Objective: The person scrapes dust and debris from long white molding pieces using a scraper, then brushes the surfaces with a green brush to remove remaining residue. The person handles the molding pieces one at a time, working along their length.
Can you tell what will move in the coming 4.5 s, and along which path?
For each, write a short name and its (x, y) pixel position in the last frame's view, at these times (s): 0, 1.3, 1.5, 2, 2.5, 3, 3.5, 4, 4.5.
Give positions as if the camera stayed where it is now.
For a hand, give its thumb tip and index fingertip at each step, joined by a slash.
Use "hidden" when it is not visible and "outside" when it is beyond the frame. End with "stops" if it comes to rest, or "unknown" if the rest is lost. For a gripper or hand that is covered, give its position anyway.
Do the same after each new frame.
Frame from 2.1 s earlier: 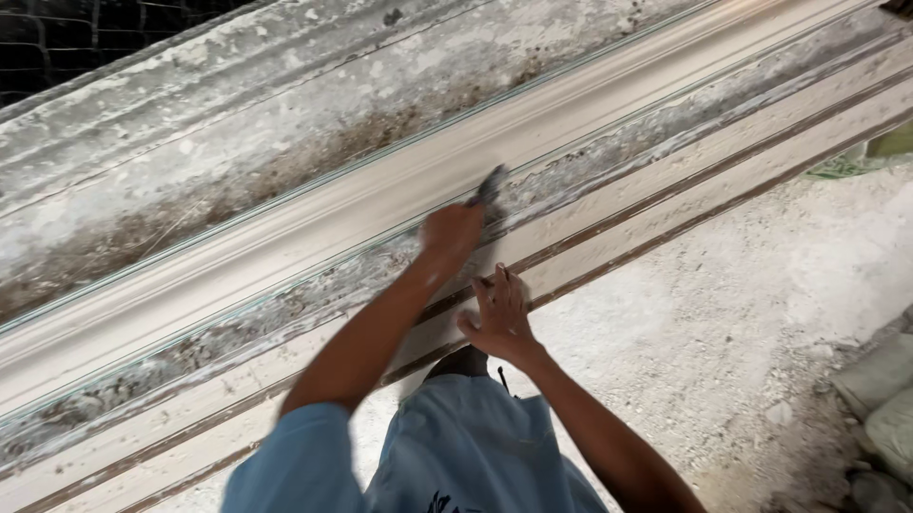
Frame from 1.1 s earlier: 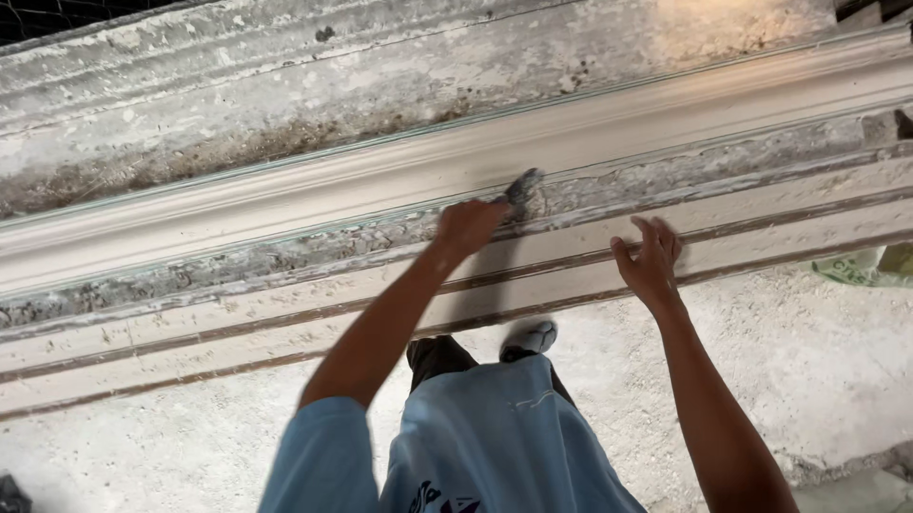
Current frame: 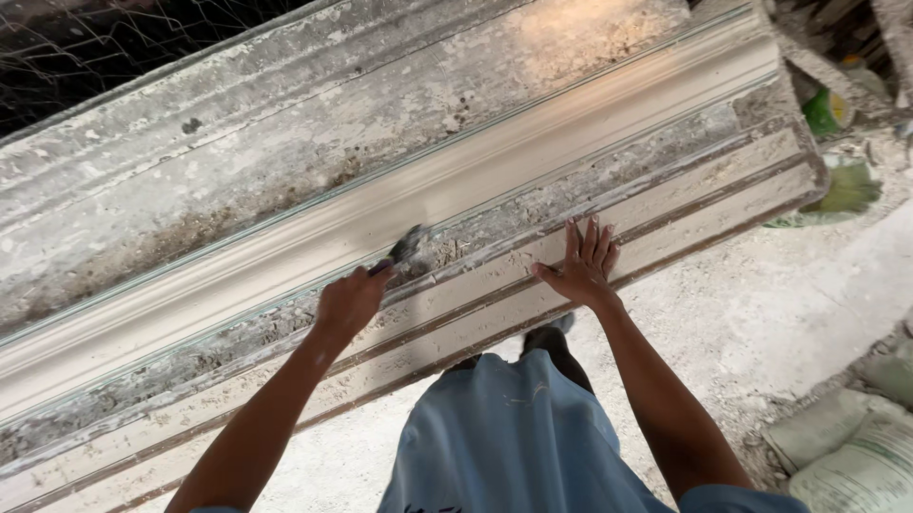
metal scraper with purple handle: (397, 254) (674, 136) (609, 162) (760, 105) (773, 101) (756, 117) (684, 6) outside (631, 22)
left hand: (386, 283)/(395, 272) (656, 169)/(665, 155) (597, 191)/(602, 183) (750, 133)/(747, 132) (766, 128)/(761, 131) (760, 138)/(759, 131) (653, 31)/(686, 1) (702, 8)/(703, 7) (620, 62)/(613, 24)
right hand: (534, 269)/(575, 219) (781, 114)/(789, 95) (787, 113)/(800, 94) (801, 117)/(821, 92) (799, 124)/(821, 94) (790, 128)/(818, 99) (790, 131)/(814, 97) (792, 134)/(812, 100) (782, 115)/(797, 82)

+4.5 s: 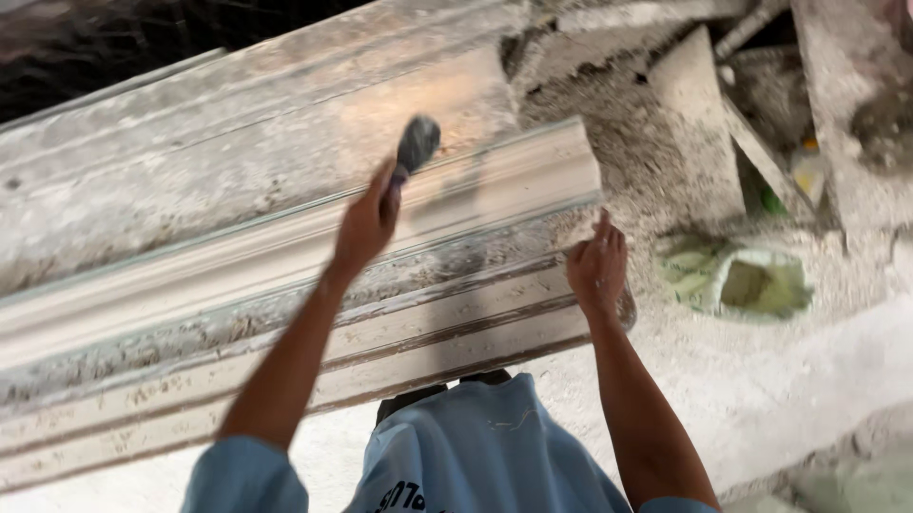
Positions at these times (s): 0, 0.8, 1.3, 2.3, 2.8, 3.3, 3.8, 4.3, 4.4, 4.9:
metal scraper with purple handle: (407, 161) outside outside outside outside outside outside outside outside outside
left hand: (396, 196)/(389, 162) outside outside outside outside outside outside outside outside outside
right hand: (591, 248)/(605, 219) (230, 345)/(241, 337) (19, 451)/(38, 441) outside outside outside outside outside outside outside

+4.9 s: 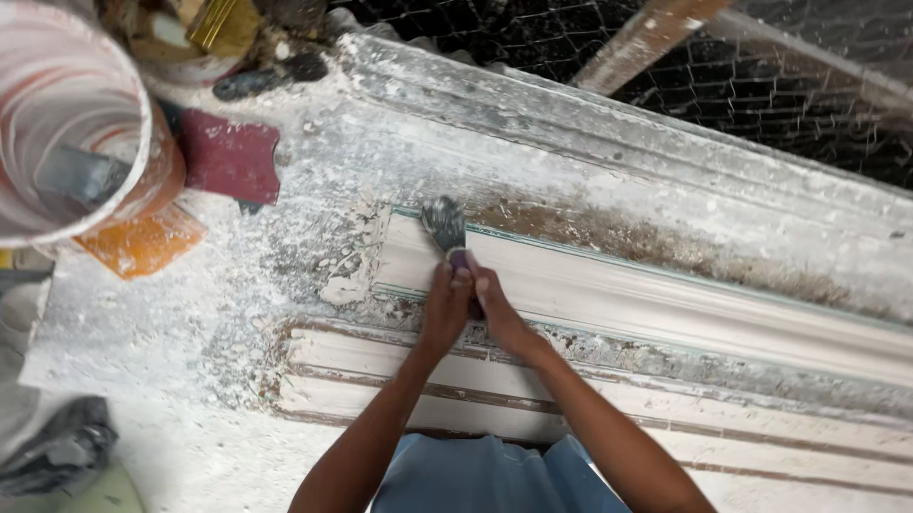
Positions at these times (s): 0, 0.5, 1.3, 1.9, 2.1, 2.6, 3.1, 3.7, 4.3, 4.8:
metal scraper with purple handle: (454, 248) (503, 219) (586, 283) (529, 285) (652, 306) (534, 267) (719, 298) (719, 322) (661, 308) (717, 325)
left hand: (462, 272)/(464, 267) (489, 226)/(491, 213) (566, 290)/(589, 283) (475, 289)/(529, 295) (645, 314)/(636, 310) (533, 272)/(528, 254) (709, 307)/(707, 299) (709, 329)/(724, 322) (657, 314)/(642, 306) (695, 335)/(706, 329)
right hand: (489, 281)/(471, 259) (701, 363)/(716, 349) (701, 370)/(715, 355) (688, 370)/(703, 356) (679, 370)/(691, 358) (693, 371)/(709, 359) (720, 374)/(733, 355) (756, 383)/(766, 367) (747, 382)/(755, 365) (757, 388)/(766, 370)

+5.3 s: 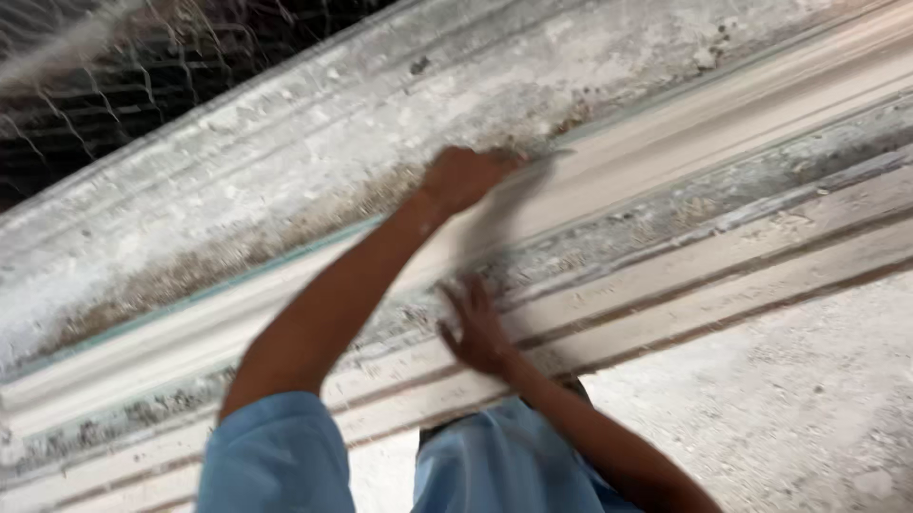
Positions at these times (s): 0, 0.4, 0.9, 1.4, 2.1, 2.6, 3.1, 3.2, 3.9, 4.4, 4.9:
metal scraper with purple handle: (525, 158) (386, 220) (500, 194) (548, 178) (614, 142) (806, 83) (761, 86) (835, 49) outside (897, 40) outside
left hand: (491, 175)/(520, 164) (377, 229)/(379, 210) (486, 210)/(498, 193) (522, 195)/(539, 172) (591, 168)/(620, 135) (771, 104)/(784, 86) (755, 96)/(732, 96) (815, 73)/(785, 82) (894, 82)/outside (891, 53)/(882, 36) outside
right hand: (448, 315)/(450, 279) (698, 219)/(719, 193) (706, 218)/(715, 192) (707, 218)/(720, 193) outside outside outside outside outside outside outside

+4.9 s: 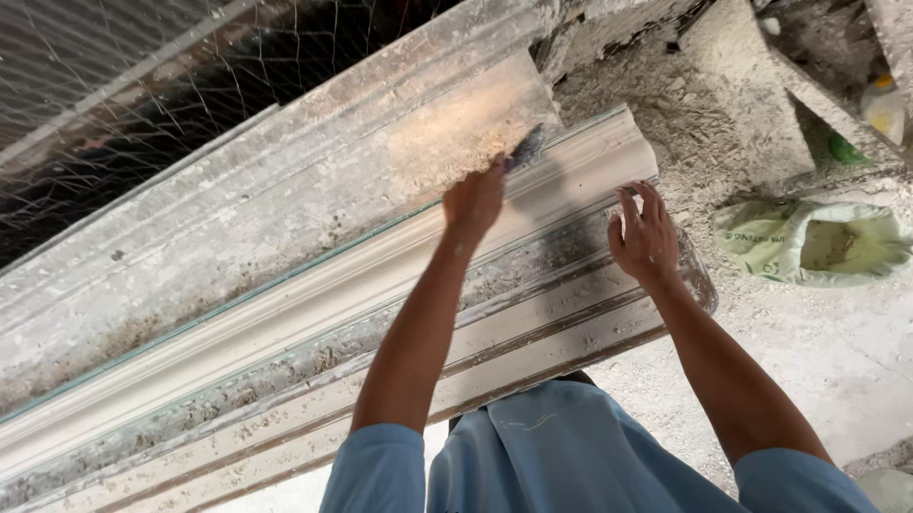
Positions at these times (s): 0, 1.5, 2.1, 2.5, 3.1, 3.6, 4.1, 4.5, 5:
metal scraper with purple handle: (515, 157) (583, 131) (528, 155) (516, 123) (318, 375) outside outside outside outside
left hand: (491, 180)/(490, 158) (576, 140)/(562, 144) (511, 172)/(511, 154) (489, 145)/(508, 129) (340, 405)/(307, 382) outside outside outside outside
right hand: (615, 213)/(622, 187) (601, 221)/(606, 195) (599, 218)/(612, 193) (593, 215)/(599, 190) (595, 214)/(604, 195) (289, 357)/(308, 357) (162, 431)/(178, 422) (62, 501)/(69, 494) outside

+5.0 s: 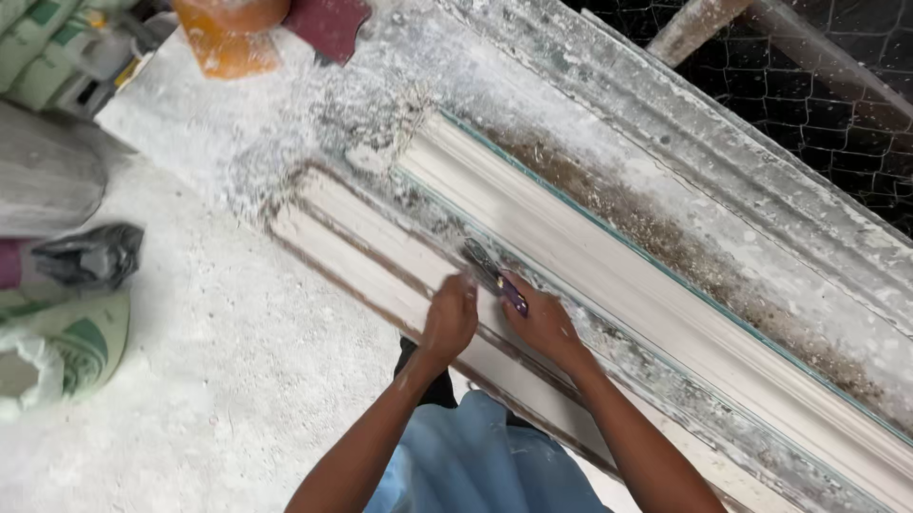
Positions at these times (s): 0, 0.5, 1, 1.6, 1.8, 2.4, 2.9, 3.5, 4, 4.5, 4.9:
metal scraper with purple handle: (496, 278) (494, 291) (451, 269) (456, 267) (408, 225) (447, 241) (456, 257) (402, 257) (484, 308) (530, 336) (389, 253)
left hand: (472, 292)/(473, 277) (482, 293)/(483, 273) (431, 263)/(427, 247) (439, 273)/(440, 253) (389, 238)/(397, 212) (429, 246)/(436, 237) (432, 251)/(460, 256) (353, 236)/(407, 251) (453, 302)/(481, 304) (498, 324)/(523, 326) (350, 234)/(392, 249)
right hand: (505, 308)/(503, 274) (493, 303)/(500, 283) (441, 271)/(446, 254) (453, 279)/(457, 256) (410, 242)/(413, 223) (576, 370)/(589, 357) (644, 423)/(650, 415) (629, 412)/(642, 402) (625, 410)/(637, 399) stops

